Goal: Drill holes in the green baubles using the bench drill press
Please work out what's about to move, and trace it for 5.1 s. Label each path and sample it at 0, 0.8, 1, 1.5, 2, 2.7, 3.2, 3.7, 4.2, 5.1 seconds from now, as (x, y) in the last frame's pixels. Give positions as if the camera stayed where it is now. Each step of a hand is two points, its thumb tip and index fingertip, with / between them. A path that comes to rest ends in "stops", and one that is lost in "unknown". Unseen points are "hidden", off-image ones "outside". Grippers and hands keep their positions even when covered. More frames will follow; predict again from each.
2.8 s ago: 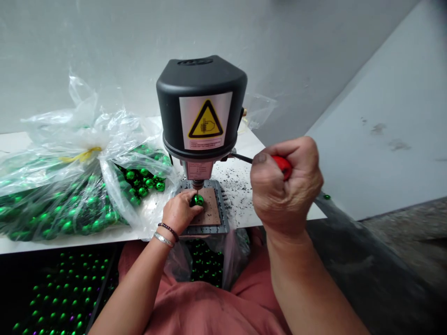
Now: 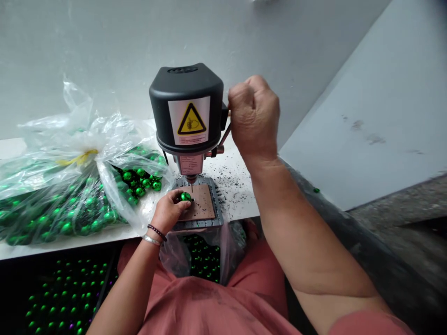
drill press feed lever with red knob: (229, 128) (228, 126) (238, 134) (236, 167) (233, 172) (233, 131) (233, 132) (233, 134) (231, 132) (228, 129)
shiny green bauble: (186, 197) (194, 196) (194, 197) (194, 197) (194, 197) (193, 208) hidden hidden hidden hidden
shiny green bauble: hidden hidden hidden hidden hidden hidden hidden hidden (155, 189) (188, 195)
left hand: (190, 202)/(186, 192) (197, 202)/(197, 190) (197, 203)/(197, 191) (196, 203)/(196, 191) (196, 203)/(196, 192) (197, 213)/(196, 201) (161, 188)/(156, 181) (160, 193)/(160, 185) (157, 192)/(157, 186) (191, 199)/(190, 191)
right hand: (236, 84)/(244, 107) (233, 81)/(243, 103) (242, 104)/(246, 122) (238, 173)/(238, 173) (237, 182)/(236, 177) (245, 97)/(238, 118) (244, 98)/(237, 117) (246, 104)/(239, 121) (243, 96)/(238, 115) (233, 77)/(242, 101)

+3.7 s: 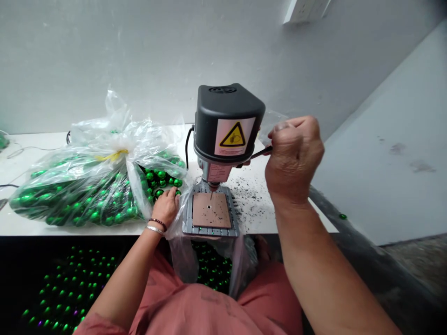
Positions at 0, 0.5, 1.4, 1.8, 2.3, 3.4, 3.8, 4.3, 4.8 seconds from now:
drill press feed lever with red knob: (267, 149) (266, 146) (260, 143) (259, 143) (274, 151) (255, 184) (270, 147) stops
shiny green bauble: hidden (175, 190) (206, 201) (211, 203) (211, 204) (210, 204) (209, 205) hidden hidden
shiny green bauble: hidden (170, 206) hidden hidden hidden hidden hidden (195, 214) (199, 206)
left hand: (179, 196)/(178, 188) (178, 194)/(177, 188) (209, 205)/(208, 198) (212, 209)/(211, 197) (213, 209)/(212, 198) (213, 210)/(211, 198) (213, 213)/(212, 205) (187, 190)/(198, 202) (197, 201)/(199, 201)
right hand: (286, 123)/(275, 137) (284, 115)/(275, 132) (272, 96)/(279, 118) (270, 97)/(278, 118) (284, 128)/(282, 142) (261, 202)/(260, 197) (297, 120)/(278, 140) (295, 114)/(280, 134) (294, 114)/(278, 134)

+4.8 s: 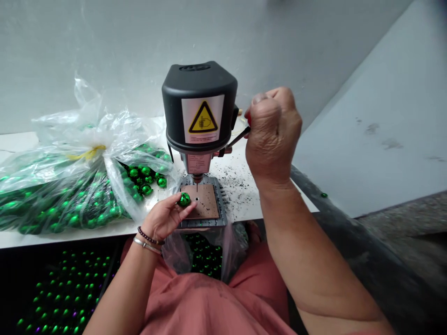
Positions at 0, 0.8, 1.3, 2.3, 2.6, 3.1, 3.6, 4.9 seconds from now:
drill press feed lever with red knob: (246, 131) (248, 131) (248, 131) (242, 171) (236, 169) (241, 126) stops
shiny green bauble: (184, 199) (193, 194) (199, 196) (198, 196) (197, 196) (197, 206) hidden hidden
left hand: (182, 195)/(184, 195) (198, 196)/(196, 188) (202, 201)/(199, 189) (201, 201)/(198, 190) (201, 201)/(199, 190) (202, 212)/(200, 199) (162, 183)/(157, 177) (196, 195)/(192, 192)
right hand: (267, 91)/(254, 116) (265, 92)/(255, 116) (263, 94)/(257, 118) (246, 182)/(244, 179) (243, 188)/(242, 184) (256, 87)/(248, 110) (254, 88)/(245, 108) (246, 79)/(256, 103)

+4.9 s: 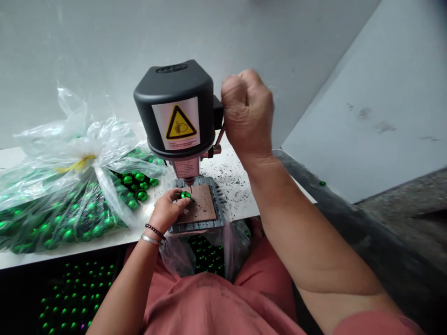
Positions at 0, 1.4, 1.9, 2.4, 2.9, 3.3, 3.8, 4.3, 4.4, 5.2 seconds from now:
drill press feed lever with red knob: (223, 128) (236, 168) (231, 172) (224, 172) (228, 136) (228, 136) (223, 127) (223, 129) (223, 129) (235, 167)
shiny green bauble: (186, 196) (194, 198) (194, 199) (194, 199) (193, 215) hidden hidden hidden hidden hidden
shiny green bauble: hidden hidden hidden hidden hidden (171, 210) (180, 201) (188, 197) (190, 197) (194, 199)
left hand: (190, 198)/(188, 195) (197, 204)/(194, 195) (196, 204)/(194, 196) (196, 205)/(195, 196) (196, 224)/(196, 213) (162, 193)/(171, 202) (184, 200)/(183, 197) (193, 201)/(190, 192) (195, 202)/(191, 191) (198, 204)/(195, 192)
right hand: (224, 78)/(237, 103) (235, 173)/(236, 175) (235, 184)/(233, 181) (232, 192)/(230, 189) (237, 97)/(235, 119) (239, 100)/(234, 120) (227, 78)/(236, 104) (226, 72)/(239, 99) (228, 71)/(239, 99) (234, 167)/(237, 170)

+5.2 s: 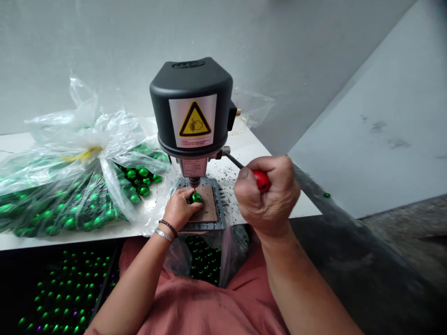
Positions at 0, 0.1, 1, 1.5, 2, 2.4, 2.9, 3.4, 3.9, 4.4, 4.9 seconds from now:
drill press feed lever with red knob: (244, 169) (244, 170) (235, 173) (238, 125) (238, 126) (238, 128) (235, 131) (232, 132) (234, 132) (234, 132) (245, 170)
shiny green bauble: (196, 198) (197, 198) (196, 198) (195, 237) hidden hidden hidden hidden hidden hidden hidden
shiny green bauble: hidden hidden hidden hidden hidden hidden (165, 195) (180, 197) (191, 196) (196, 197) (196, 198)
shiny green bauble: hidden hidden hidden hidden hidden hidden (157, 210) (173, 212) hidden hidden hidden
left hand: (200, 204)/(197, 192) (200, 204)/(197, 193) (199, 205)/(198, 192) (192, 219)/(191, 202) (154, 181)/(149, 177) (158, 184)/(151, 176) (164, 193)/(167, 194) (183, 198)/(181, 194) (195, 201)/(192, 193) (199, 204)/(196, 195) (198, 204)/(195, 201)
right hand: (243, 170)/(246, 173) (242, 176)/(244, 177) (242, 183)/(240, 182) (246, 88)/(240, 110) (249, 89)/(242, 109) (248, 86)/(243, 108) (246, 83)/(244, 109) (243, 73)/(251, 103) (236, 76)/(252, 100) (237, 78)/(252, 102) (245, 171)/(247, 175)

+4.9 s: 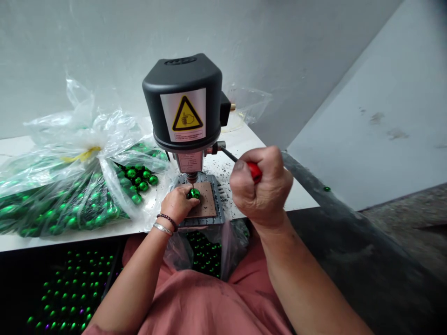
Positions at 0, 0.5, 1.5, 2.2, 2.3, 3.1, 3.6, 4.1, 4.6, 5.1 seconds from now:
drill press feed lever with red knob: (239, 163) (233, 167) (234, 131) (229, 122) (228, 123) (227, 126) (238, 163) (234, 167) (233, 133) (233, 125)
shiny green bauble: (195, 195) (195, 195) (195, 235) hidden hidden hidden hidden hidden hidden hidden
shiny green bauble: hidden hidden hidden (180, 195) (183, 194) (195, 194) (196, 194) (195, 194) (192, 195) hidden
left hand: (197, 200)/(194, 197) (197, 200)/(195, 197) (196, 220)/(195, 212) (184, 195)/(184, 192) (186, 194)/(185, 191) (199, 199)/(199, 189) (199, 200)/(198, 189) (199, 200)/(198, 190) (196, 202)/(196, 191) (155, 180)/(153, 175)
right hand: (238, 164)/(241, 167) (237, 178)/(236, 175) (243, 94)/(242, 115) (237, 72)/(243, 99) (235, 70)/(243, 95) (228, 71)/(242, 94) (239, 164)/(239, 167) (236, 180)/(235, 175) (243, 109)/(239, 124) (242, 88)/(239, 109)

